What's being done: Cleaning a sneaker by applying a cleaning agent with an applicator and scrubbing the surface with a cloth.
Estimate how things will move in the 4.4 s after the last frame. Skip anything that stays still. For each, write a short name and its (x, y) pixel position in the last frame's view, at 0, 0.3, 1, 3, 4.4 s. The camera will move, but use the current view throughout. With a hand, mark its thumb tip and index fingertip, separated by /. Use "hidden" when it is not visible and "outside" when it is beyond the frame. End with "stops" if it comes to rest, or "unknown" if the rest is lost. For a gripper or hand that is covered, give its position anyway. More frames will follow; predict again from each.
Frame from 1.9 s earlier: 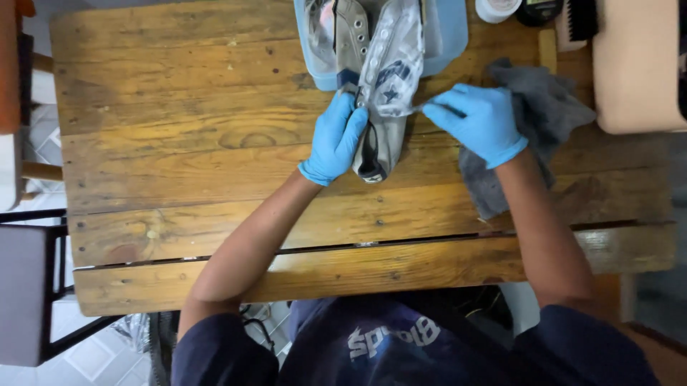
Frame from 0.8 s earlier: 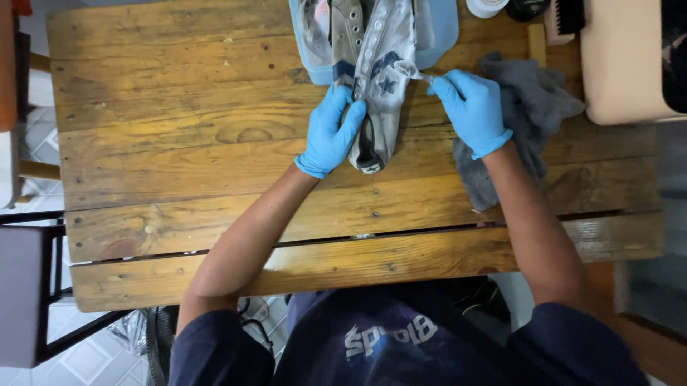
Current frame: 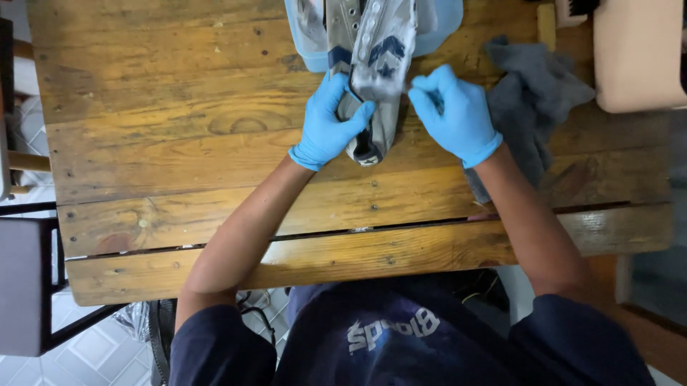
grey canvas sneaker with navy star: (371, 66) (373, 64) (372, 59) (372, 53) (369, 45)
clear-handled toothbrush: (409, 87) (410, 78) (433, 44) outside outside
right hand: (414, 94)/(424, 87) (417, 79)/(428, 81) (439, 46)/(449, 47) outside outside

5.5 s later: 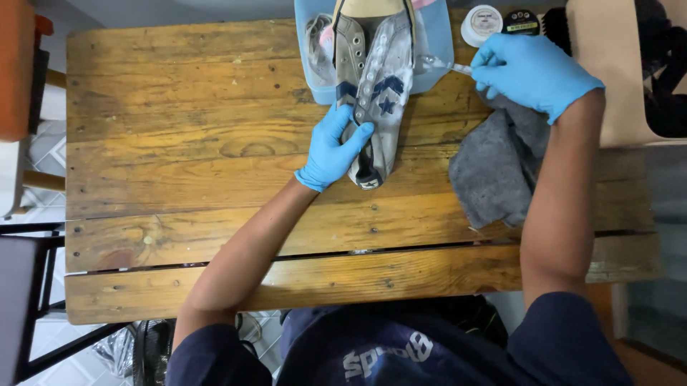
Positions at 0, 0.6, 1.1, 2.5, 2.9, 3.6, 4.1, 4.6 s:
clear-handled toothbrush: (455, 68) (441, 108) (443, 117) stops
right hand: (477, 69)/(476, 77) (436, 104)/(429, 108) (436, 52)/(434, 61) (404, 67)/(397, 69) (417, 52)/(410, 64) (429, 44)/(432, 62) (408, 52)/(408, 67) (408, 55)/(415, 76)

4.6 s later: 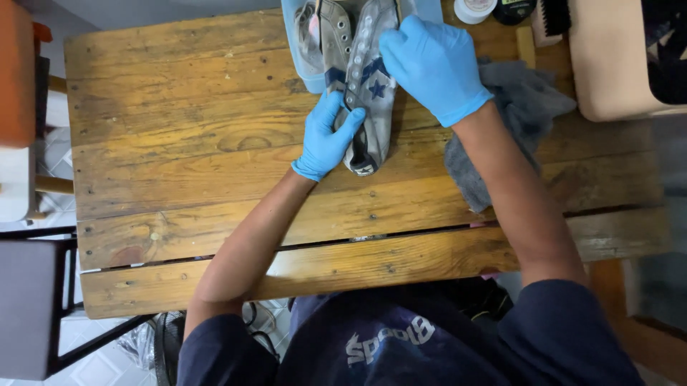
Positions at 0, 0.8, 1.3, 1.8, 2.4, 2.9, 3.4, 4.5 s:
grey cloth: (517, 116) (517, 116) (517, 116) (517, 116) (517, 116) (517, 116) (517, 116) (482, 148)
left hand: (360, 109)/(344, 117) (360, 108)/(344, 117) (359, 110)/(346, 117) (361, 108)/(349, 114) (361, 110)/(353, 112) (360, 109)/(354, 107) (360, 109)/(352, 113) (359, 109)/(345, 115)
right hand: (395, 34)/(403, 55) (391, 29)/(399, 49) (435, 0)/(431, 19) (385, 29)/(402, 48) (406, 15)/(409, 29) (395, 38)/(400, 53) (466, 29)/(496, 47) (476, 92)/(480, 80)

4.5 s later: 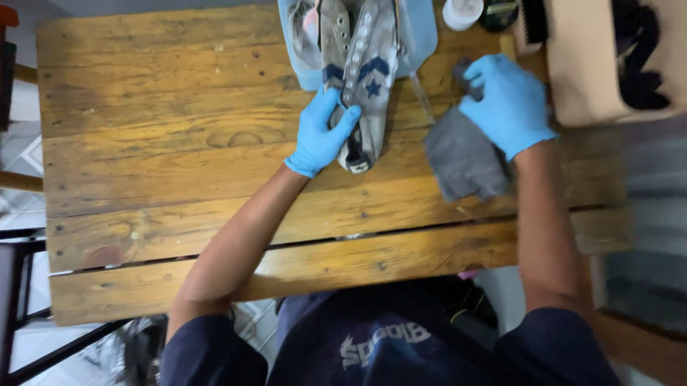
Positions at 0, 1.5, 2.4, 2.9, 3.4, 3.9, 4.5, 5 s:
clear-handled toothbrush: (421, 92) (411, 23) (412, 51) (419, 47) (409, 80) (400, 85) (402, 82) (409, 80)
right hand: (465, 96)/(468, 84) (435, 39)/(434, 56) (429, 51)/(445, 70) (436, 51)/(445, 62) (426, 79)/(420, 88) (409, 80)/(412, 85) (413, 82)/(432, 93) (417, 81)/(428, 88)

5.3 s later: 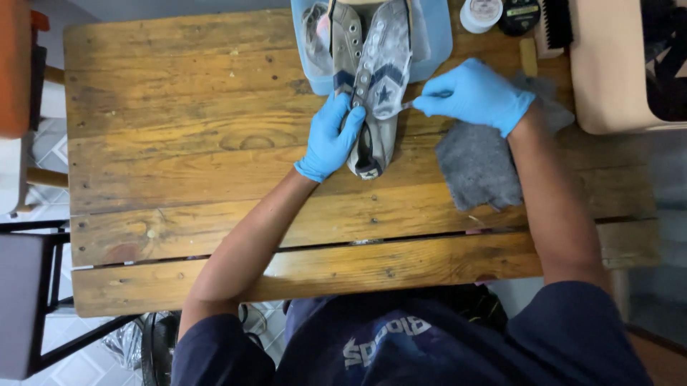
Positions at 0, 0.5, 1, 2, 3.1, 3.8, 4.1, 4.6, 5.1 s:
clear-handled toothbrush: (408, 105) (410, 97) (407, 76) (427, 38) (408, 101) (431, 39) (425, 31) (420, 40) (424, 26)
right hand: (423, 96)/(440, 103) (424, 89)/(434, 97) (408, 79)/(438, 101) (432, 49)/(454, 65) (423, 95)/(444, 100) (440, 48)/(468, 59) (436, 29)/(458, 34) (439, 23)/(464, 23) unknown

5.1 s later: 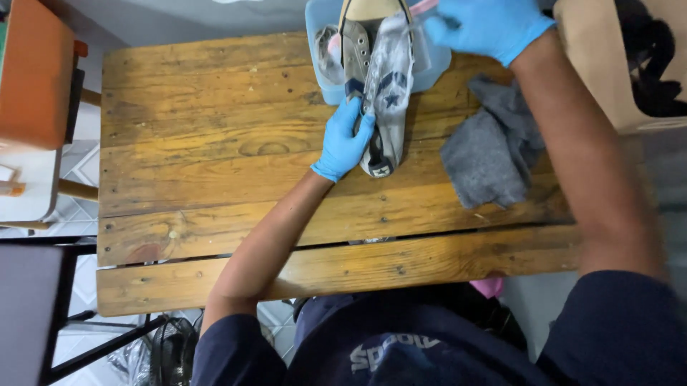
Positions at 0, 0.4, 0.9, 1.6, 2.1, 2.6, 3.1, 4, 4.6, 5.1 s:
grey canvas sneaker with navy star: (378, 80) (376, 80) (378, 87) (378, 91) (376, 93) (377, 97) (379, 95) (377, 96) (377, 94) (379, 104)
clear-handled toothbrush: (424, 44) (427, 33) (429, 65) (416, 96) (433, 78) (415, 95) (409, 70) (423, 109) (419, 121) (420, 90)

